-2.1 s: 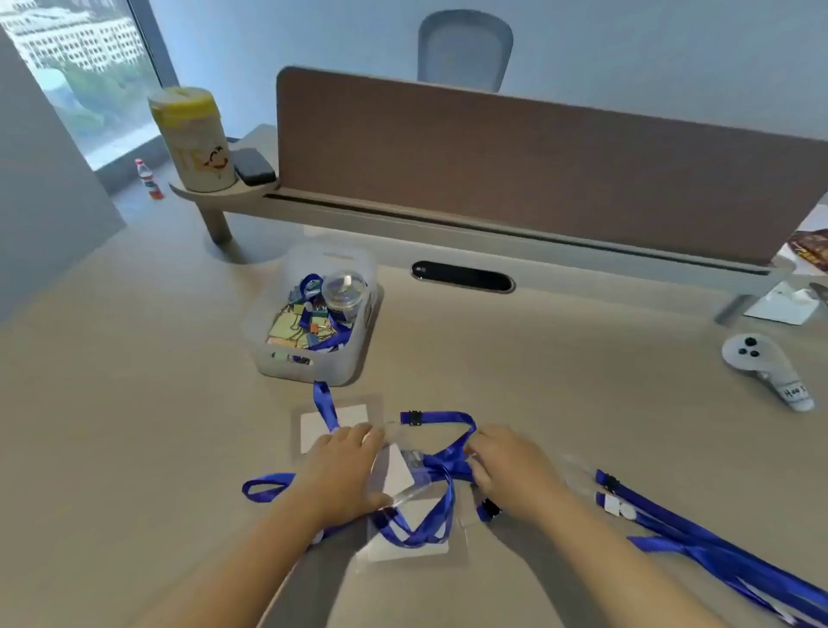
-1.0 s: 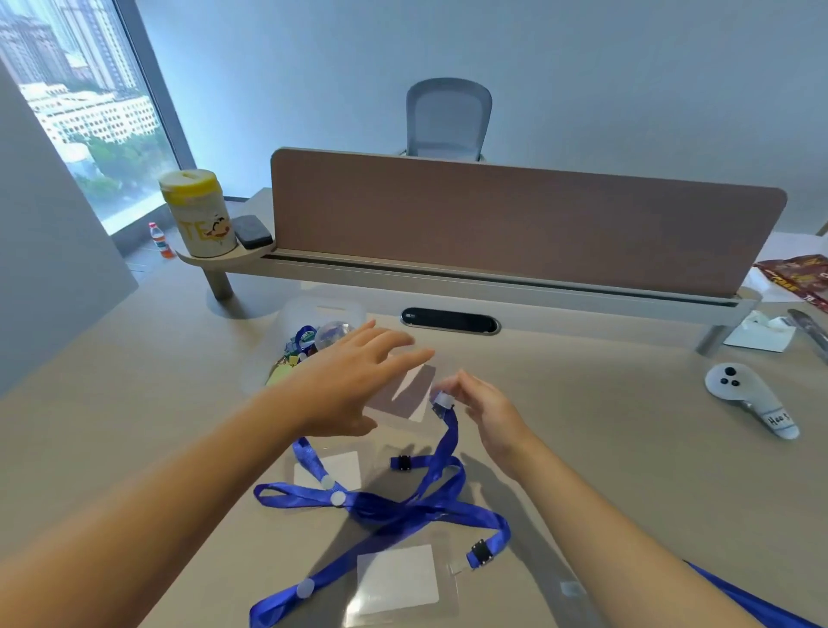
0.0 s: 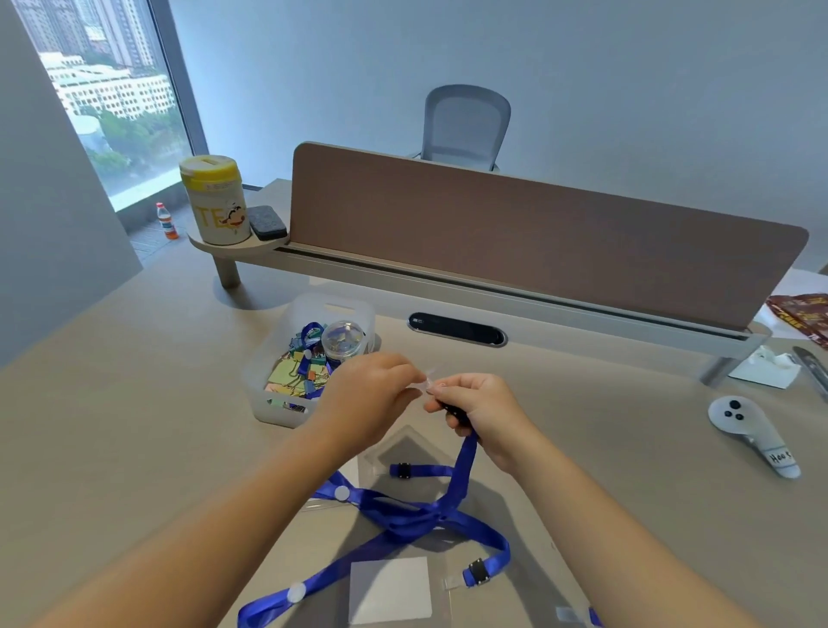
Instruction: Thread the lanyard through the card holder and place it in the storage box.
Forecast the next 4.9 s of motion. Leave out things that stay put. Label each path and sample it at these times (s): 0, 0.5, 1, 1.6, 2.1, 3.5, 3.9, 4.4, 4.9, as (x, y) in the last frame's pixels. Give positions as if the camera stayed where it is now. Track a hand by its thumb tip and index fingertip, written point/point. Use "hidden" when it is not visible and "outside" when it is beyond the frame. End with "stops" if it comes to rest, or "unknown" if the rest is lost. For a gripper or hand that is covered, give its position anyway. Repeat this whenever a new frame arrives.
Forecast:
clear card holder with white card: (417, 388) (413, 403) (409, 417) (417, 381) (386, 339) (350, 412) (291, 388) (216, 382) (299, 360)
blue lanyard with black buckle: (461, 473) (457, 472) (447, 465) (443, 447) (459, 428) (422, 425) (393, 344) (314, 350) (312, 376)
left hand: (415, 398)/(420, 379) (407, 415)/(406, 400) (414, 360)/(411, 363) (419, 372)/(432, 359) (384, 358)/(388, 340) (340, 407)/(346, 405) (278, 360)/(284, 361) (197, 358)/(215, 367) (294, 359)/(312, 341)
right hand: (426, 384)/(422, 391) (419, 382)/(420, 393) (419, 366)/(417, 377) (430, 352)/(430, 357) (449, 323)/(449, 331) (443, 437)/(442, 427) (387, 323)/(393, 323) (319, 346)/(324, 343) (384, 377)/(389, 367)

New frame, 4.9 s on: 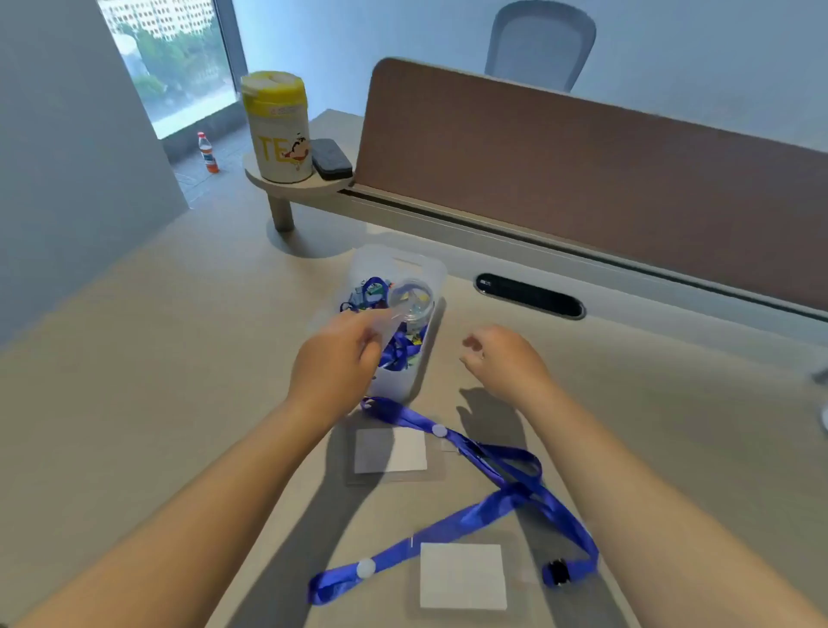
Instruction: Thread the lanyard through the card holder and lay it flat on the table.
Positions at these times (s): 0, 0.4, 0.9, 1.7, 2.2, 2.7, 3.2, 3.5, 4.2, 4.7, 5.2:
clear card holder with white card: (378, 326) (591, 452) (632, 526) (598, 528) (555, 606) (510, 578) (502, 526) (493, 531) (486, 554) (496, 558) (494, 554)
left hand: (373, 326)/(391, 306) (587, 445)/(603, 427) (611, 515)/(623, 497) (617, 500)/(640, 465) (579, 583)/(599, 532) (521, 562)/(547, 517) (450, 534)/(509, 516) (460, 541)/(498, 507) (500, 515)/(499, 492) (500, 517)/(498, 522) (496, 508)/(494, 513)
right hand: (463, 349)/(464, 337) (685, 532)/(669, 511) (686, 623)/(676, 621) (703, 512)/(696, 547) (622, 589)/outside (557, 583)/(547, 626) (539, 552)/(515, 584) (511, 541)/(497, 564) (495, 528)/(481, 510) (497, 514)/(483, 499) (486, 517)/(477, 502)

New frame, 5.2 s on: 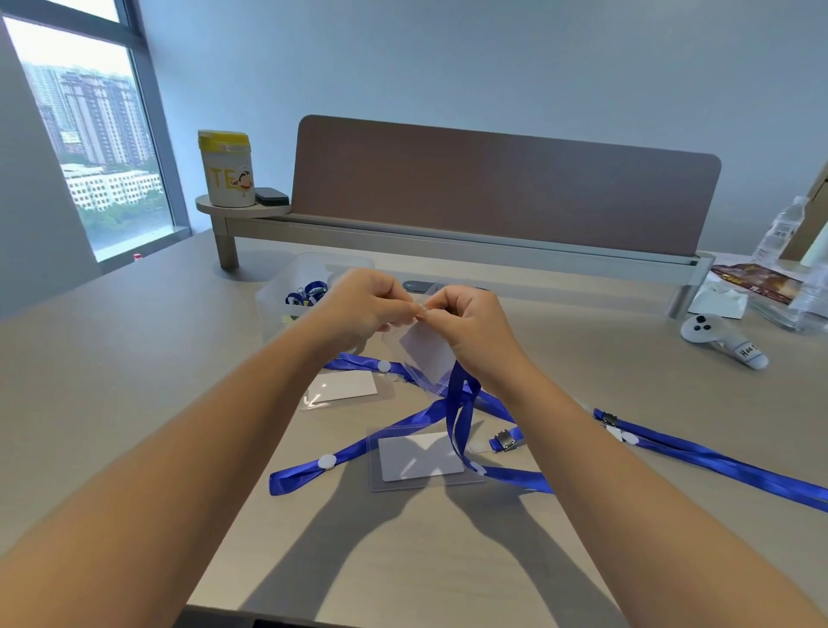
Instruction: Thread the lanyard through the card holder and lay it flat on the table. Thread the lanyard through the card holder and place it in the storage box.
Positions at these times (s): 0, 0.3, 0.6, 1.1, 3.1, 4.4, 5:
clear card holder with white card: (428, 347) (430, 283) (461, 283) (441, 251) (427, 314) (423, 322) (423, 322)
clear card holder with white card: (420, 456) (420, 456) (420, 456) (420, 456) (420, 456) (424, 440) (406, 375)
blue lanyard with black buckle: (414, 377) (414, 377) (414, 377) (414, 377) (414, 377) (451, 391) (480, 447)
blue lanyard with white clip: (502, 475) (503, 454) (532, 490) (609, 415) (560, 327) stops
left hand: (421, 301)/(421, 310) (410, 277)/(411, 340) (414, 308)/(443, 330) (441, 252)/(445, 255) (430, 307)/(424, 318) (424, 422)/(430, 382) (400, 342)/(402, 335)
right hand: (413, 299)/(408, 311) (427, 276)/(425, 288) (457, 321)/(453, 304) (560, 296)/(548, 343) (590, 326)/(578, 323) (495, 439)/(480, 428) (467, 354)/(462, 366)

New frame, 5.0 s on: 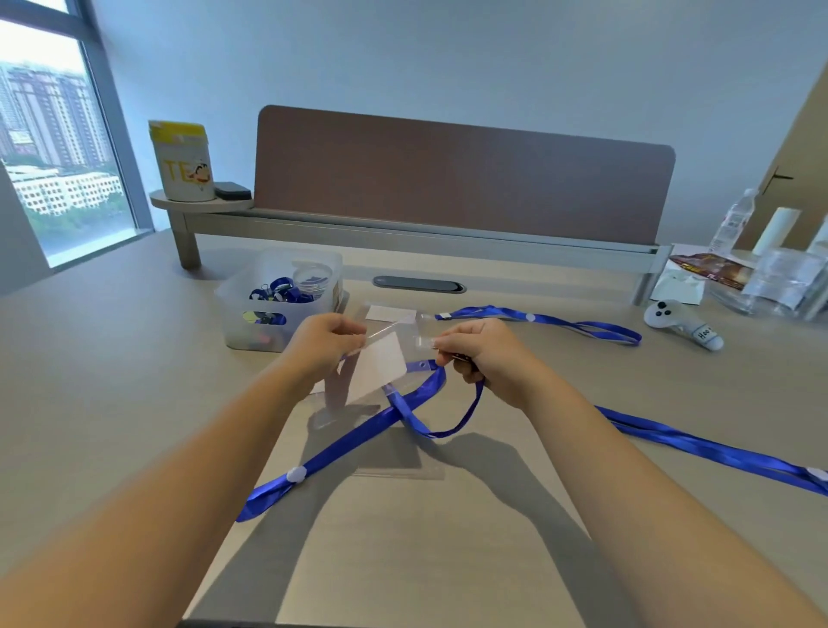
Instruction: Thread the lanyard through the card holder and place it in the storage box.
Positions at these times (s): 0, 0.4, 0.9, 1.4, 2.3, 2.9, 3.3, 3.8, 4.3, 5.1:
clear card holder with white card: (373, 368) (427, 368) (410, 370) (399, 358) (404, 353) (370, 319) (346, 333) (317, 339) (261, 334) (204, 297)
blue lanyard with black buckle: (440, 431) (436, 436) (442, 433) (445, 427) (435, 425) (451, 432) (436, 402) (370, 383) (374, 332) (274, 279)
left hand: (364, 333)/(367, 326) (427, 344)/(419, 303) (398, 329)/(397, 322) (392, 353)/(389, 331) (400, 289)/(403, 284) (364, 306)/(375, 291) (329, 330)/(329, 335) (302, 327)/(310, 334) (238, 302)/(245, 302) (178, 265)/(187, 263)
right hand: (431, 342)/(426, 354) (428, 320)/(425, 327) (415, 326)/(407, 333) (413, 311)/(405, 322) (410, 295)/(405, 308) (432, 321)/(428, 333) (419, 368)/(399, 345) (397, 384)/(394, 381) (364, 319)/(361, 324) (301, 278)/(301, 270)

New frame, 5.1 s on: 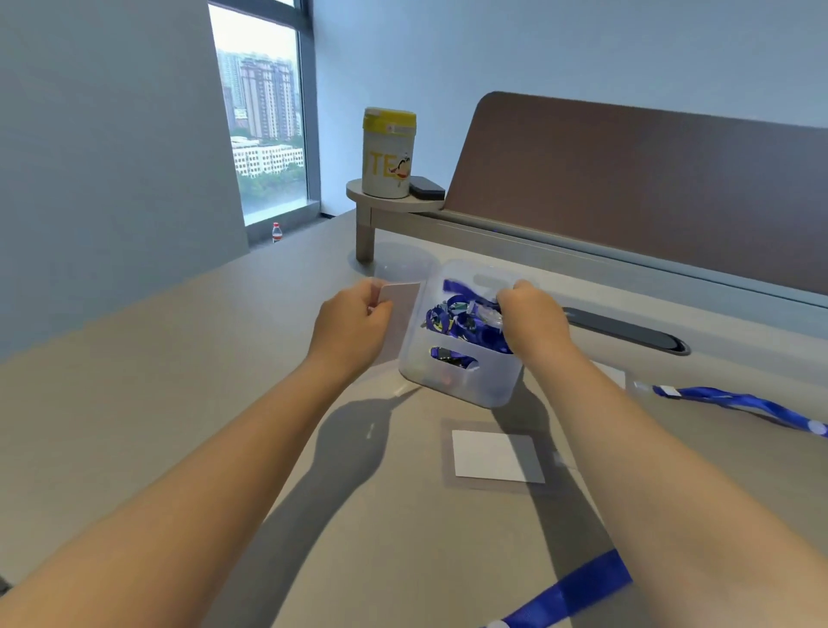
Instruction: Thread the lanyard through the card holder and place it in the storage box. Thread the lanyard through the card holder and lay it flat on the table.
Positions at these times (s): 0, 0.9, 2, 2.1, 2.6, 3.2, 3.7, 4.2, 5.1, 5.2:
clear card holder with white card: (396, 321) (730, 472) outside outside outside outside outside outside outside outside
left hand: (385, 289)/(390, 284) (687, 461)/(720, 410) outside outside outside outside outside outside (806, 449)/(774, 505) (753, 472)/(726, 555)
right hand: (502, 314)/(501, 301) outside/(821, 541) outside outside outside outside outside outside/(826, 531) outside outside

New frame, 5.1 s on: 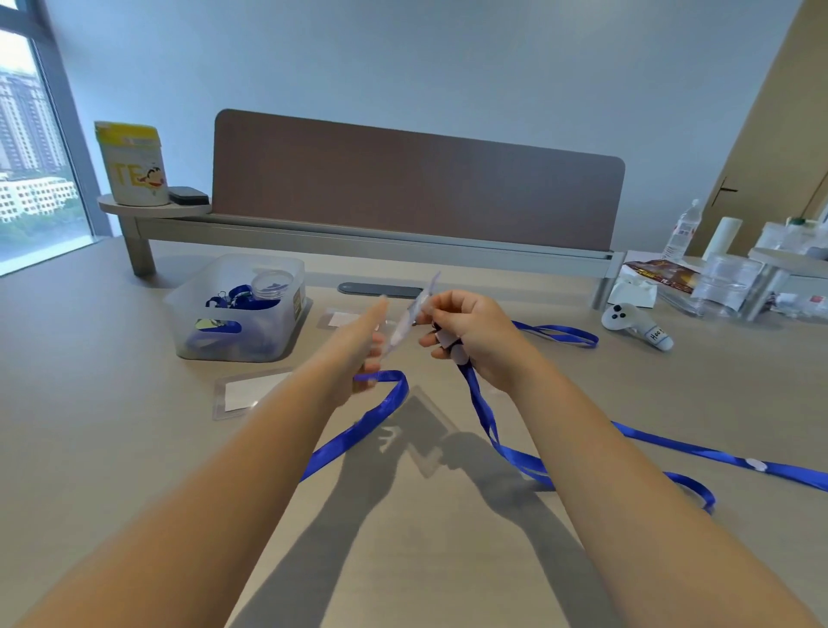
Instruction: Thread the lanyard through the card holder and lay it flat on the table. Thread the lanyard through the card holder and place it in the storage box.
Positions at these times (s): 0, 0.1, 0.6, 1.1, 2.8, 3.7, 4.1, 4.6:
clear card holder with white card: (413, 313) (406, 337) (392, 319) (381, 259) (387, 310) (292, 333) stops
clear card holder with white card: (255, 391) (255, 391) (255, 391) (255, 391) (255, 391) (289, 373) (297, 331) (312, 332)
blue lanyard with black buckle: (354, 433) (354, 433) (354, 433) (354, 433) (354, 433) (302, 453) (304, 482) (371, 487)
blue lanyard with white clip: (520, 461) (521, 464) (533, 482) (587, 458) (502, 335) (453, 338) stops
left hand: (389, 301)/(396, 343) (380, 327)/(392, 386) (385, 321)/(392, 325) (392, 261)/(392, 265) (358, 331)/(332, 337) (270, 387)/(284, 362) (282, 342)/(307, 311) (301, 342)/(317, 303)
right hand: (427, 305)/(418, 311) (423, 305)/(418, 314) (438, 360)/(421, 333) (436, 345)/(401, 364) (530, 340)/(535, 337) (348, 368)/(352, 348) (328, 368)/(325, 364) (345, 331)/(334, 335)

